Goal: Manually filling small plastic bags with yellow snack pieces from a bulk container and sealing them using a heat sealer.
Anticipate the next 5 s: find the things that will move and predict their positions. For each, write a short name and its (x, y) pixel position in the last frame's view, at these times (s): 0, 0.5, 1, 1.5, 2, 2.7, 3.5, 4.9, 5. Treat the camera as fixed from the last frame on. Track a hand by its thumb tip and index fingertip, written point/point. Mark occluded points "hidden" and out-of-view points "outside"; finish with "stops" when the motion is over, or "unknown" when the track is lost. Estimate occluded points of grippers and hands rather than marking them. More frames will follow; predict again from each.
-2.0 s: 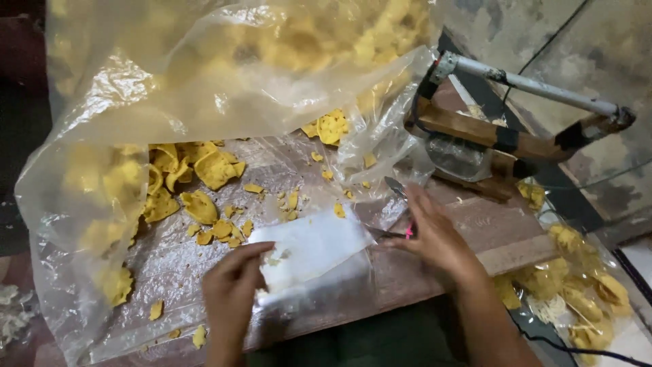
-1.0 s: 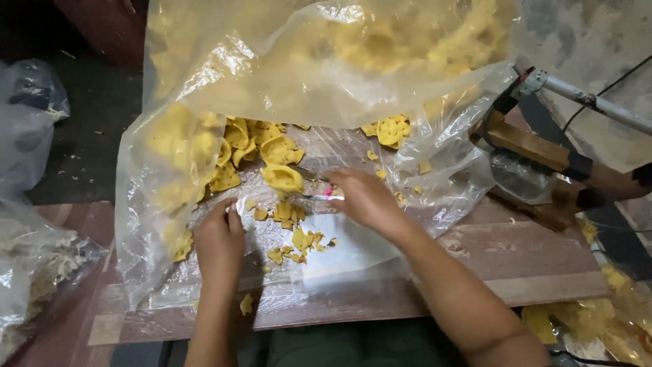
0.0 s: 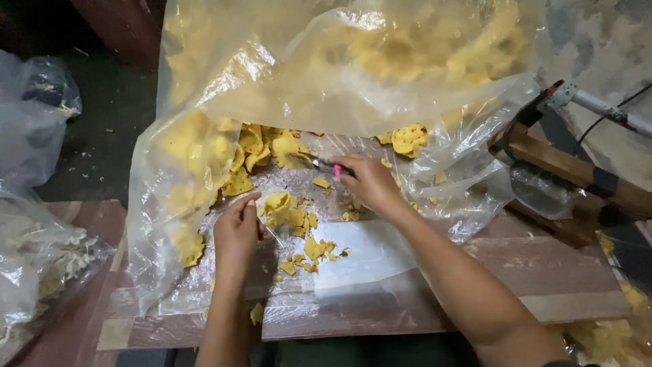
metal tongs with pink band: (328, 166) (337, 207) (294, 142) (310, 145) (363, 179) (384, 200) (369, 220) (370, 233) (365, 231)
small clear plastic snack bag: (273, 218) (286, 221) (261, 216) (278, 216) (276, 216) (294, 224) (310, 219) (292, 209) (297, 205)
large curled yellow snack chip: (288, 151) (289, 209) (262, 213) hidden hidden hidden hidden hidden hidden
left hand: (250, 205)/(259, 197) (267, 215)/(273, 194) (232, 206)/(241, 193) (251, 207)/(260, 193) (250, 208)/(257, 193) (266, 216)/(273, 201) (281, 212)/(286, 199) (270, 198)/(274, 182) (279, 196)/(284, 181)
right hand: (341, 185)/(331, 166) (348, 225)/(337, 196) (312, 154)/(306, 146) (312, 157)/(320, 153) (370, 198)/(372, 172) (398, 204)/(390, 185) (384, 242)/(375, 217) (378, 253)/(367, 217) (380, 243)/(366, 219)

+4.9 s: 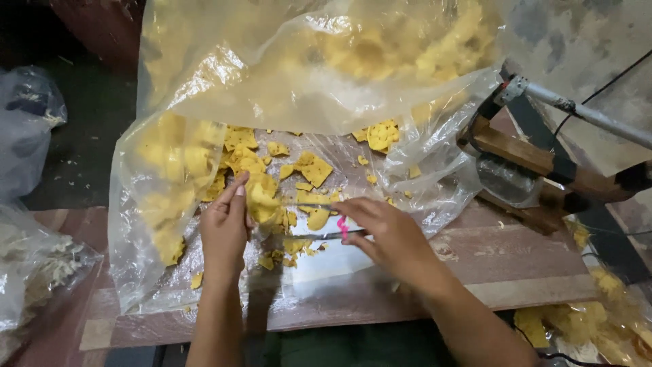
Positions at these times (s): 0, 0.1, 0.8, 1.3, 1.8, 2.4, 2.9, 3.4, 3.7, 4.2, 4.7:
metal tongs with pink band: (331, 222) (326, 221) (297, 195) (294, 163) (337, 177) (288, 135) (330, 145) (332, 139) (331, 175) (359, 216) (367, 212)
small clear plastic snack bag: (263, 204) (267, 200) (249, 203) (175, 224) (213, 236) (232, 238) (235, 239) (234, 240) (251, 238) (280, 240) (300, 245)
left hand: (240, 194)/(245, 179) (249, 192)/(254, 178) (261, 217)/(212, 193) (189, 236)/(173, 223) (221, 252)/(194, 233) (237, 252)/(213, 235) (239, 256)/(216, 237) (238, 255)/(216, 236) (259, 257)/(250, 227) (286, 277)/(270, 220) (309, 273)/(293, 219)
right hand: (344, 243)/(334, 209) (346, 233)/(332, 211) (313, 210)/(301, 187) (305, 179)/(304, 158) (350, 190)/(345, 154) (299, 156)/(301, 150) (331, 154)/(342, 157) (358, 147)/(349, 156) (343, 193)/(339, 176) (381, 226)/(362, 212) (387, 217)/(366, 206)

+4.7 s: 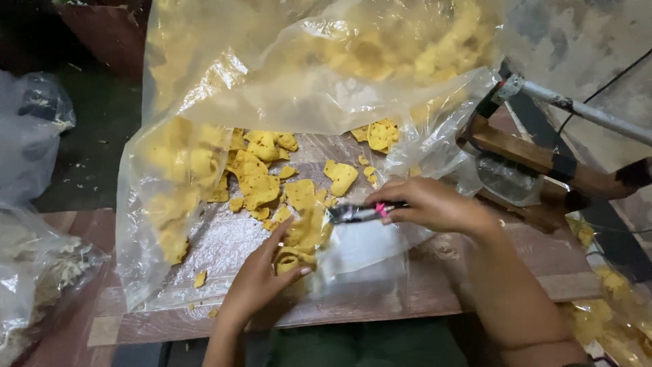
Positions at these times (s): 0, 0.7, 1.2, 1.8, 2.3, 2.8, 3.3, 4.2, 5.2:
metal tongs with pink band: (367, 211) (417, 209) hidden hidden hidden (431, 237) stops
small clear plastic snack bag: (301, 245) (290, 238) (363, 229) (436, 222) (485, 215) (515, 206) (514, 187) (536, 197) (544, 167)
left hand: (309, 272)/(294, 219) (293, 256)/(272, 213) (365, 250)/(350, 200) (416, 187)/(414, 166) (460, 175)/(470, 167) (500, 157)/(504, 159) (503, 126)/(507, 133) (515, 155)/(523, 149) (542, 106)/(530, 108)
right hand: (386, 216)/(366, 205) (426, 227)/(423, 190) (389, 218)/(382, 193) (448, 192)/(458, 191) (500, 183)/(510, 182) (547, 178)/(543, 178) (621, 171)/(617, 170) (599, 176)/(593, 160) (622, 141)/(615, 145)

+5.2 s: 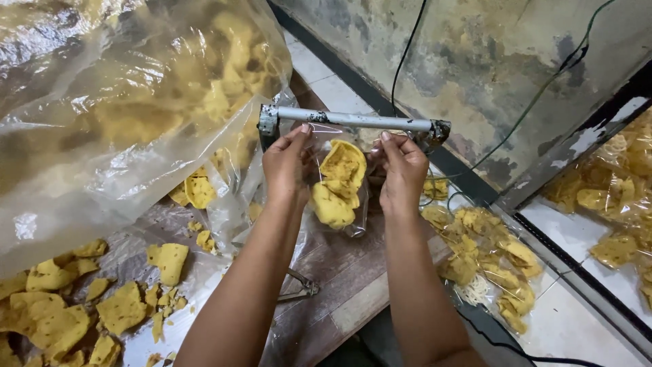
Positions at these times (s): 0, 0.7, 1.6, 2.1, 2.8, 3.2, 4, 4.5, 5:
metal tongs with pink band: (297, 287) (297, 287) (297, 287) (297, 287) (297, 287) (297, 287) (297, 287) (297, 287) (267, 288)
small clear plastic snack bag: (339, 181) (369, 230) (471, 269) (502, 264) hidden hidden hidden hidden hidden
small clear plastic snack bag: hidden hidden hidden hidden hidden outside (198, 356) outside outside
left hand: (307, 126)/(304, 128) (372, 206)/(370, 201) (501, 290)/(464, 243) (493, 283)/(458, 247) outside/(274, 364) outside outside (190, 365)/outside outside
right hand: (384, 135)/(382, 140) (381, 203)/(376, 204) (475, 288)/(503, 258) (534, 258)/(547, 254) (298, 343)/(298, 348) outside (238, 310)/(242, 306) outside (250, 339)/(260, 259)

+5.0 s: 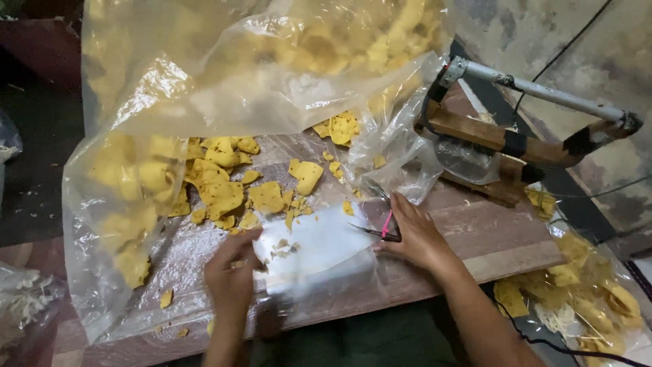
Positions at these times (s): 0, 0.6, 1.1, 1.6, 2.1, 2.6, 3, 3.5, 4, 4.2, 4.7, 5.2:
metal tongs with pink band: (385, 221) (323, 214) (251, 205) (266, 189) (260, 202) (265, 210) (292, 176) (291, 197) (259, 161) (244, 168) (307, 212) (305, 204)
small clear plastic snack bag: (267, 267) (199, 250) (220, 225) (235, 211) (239, 213) (243, 213) (203, 212) (229, 211) (173, 210) (189, 200) (217, 209) (240, 211)
left hand: (257, 249)/(259, 234) (172, 236)/(170, 228) (205, 210)/(214, 202) (216, 206)/(224, 194) (226, 199)/(234, 188) (239, 200)/(249, 190) (173, 196)/(184, 189) (205, 195)/(205, 182) (132, 200)/(139, 184) (151, 191)/(159, 179) (251, 199)/(257, 184) (221, 178)/(231, 167)
right hand: (371, 251)/(392, 192) (268, 198)/(258, 189) (265, 196)/(246, 194) (286, 186)/(280, 178) (276, 187)/(260, 184) (282, 197)/(265, 197) (312, 182)/(297, 177) (301, 213)/(293, 194) (263, 185)/(270, 165) (252, 187)/(248, 171) (316, 225)/(304, 205) (320, 213)/(298, 192)

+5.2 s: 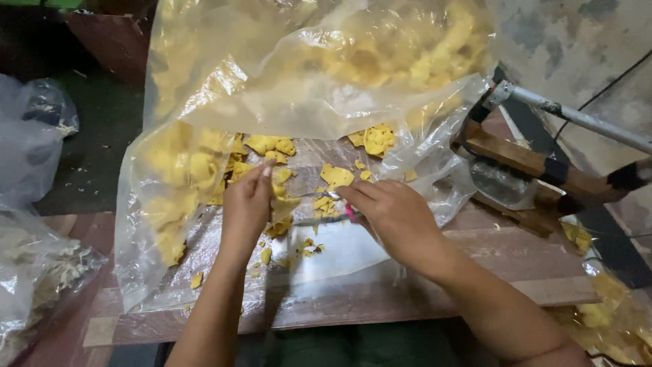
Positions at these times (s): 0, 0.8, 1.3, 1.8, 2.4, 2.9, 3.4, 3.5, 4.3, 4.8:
metal tongs with pink band: (338, 207) (322, 221) (315, 165) (293, 188) (304, 208) (304, 197) (293, 158) (292, 160) (342, 191) (420, 191)
small clear plastic snack bag: (278, 206) (208, 199) (254, 241) (263, 260) (257, 271) (260, 248) (237, 249) (239, 249) (294, 244) (340, 219)
left hand: (267, 173)/(276, 164) (220, 207)/(192, 197) (235, 221)/(245, 218) (235, 224)/(259, 225) (241, 224)/(250, 202) (262, 256)/(243, 221) (235, 260)/(213, 230) (237, 258)/(213, 232) (296, 269)/(278, 220) (340, 252)/(333, 205)
right hand: (354, 216)/(336, 194) (339, 225)/(324, 203) (327, 181)/(321, 160) (310, 202)/(294, 180) (320, 224)/(300, 196) (323, 205)/(302, 183) (320, 166)/(302, 149) (309, 163)/(303, 158) (361, 186)/(345, 173) (429, 205)/(412, 170)

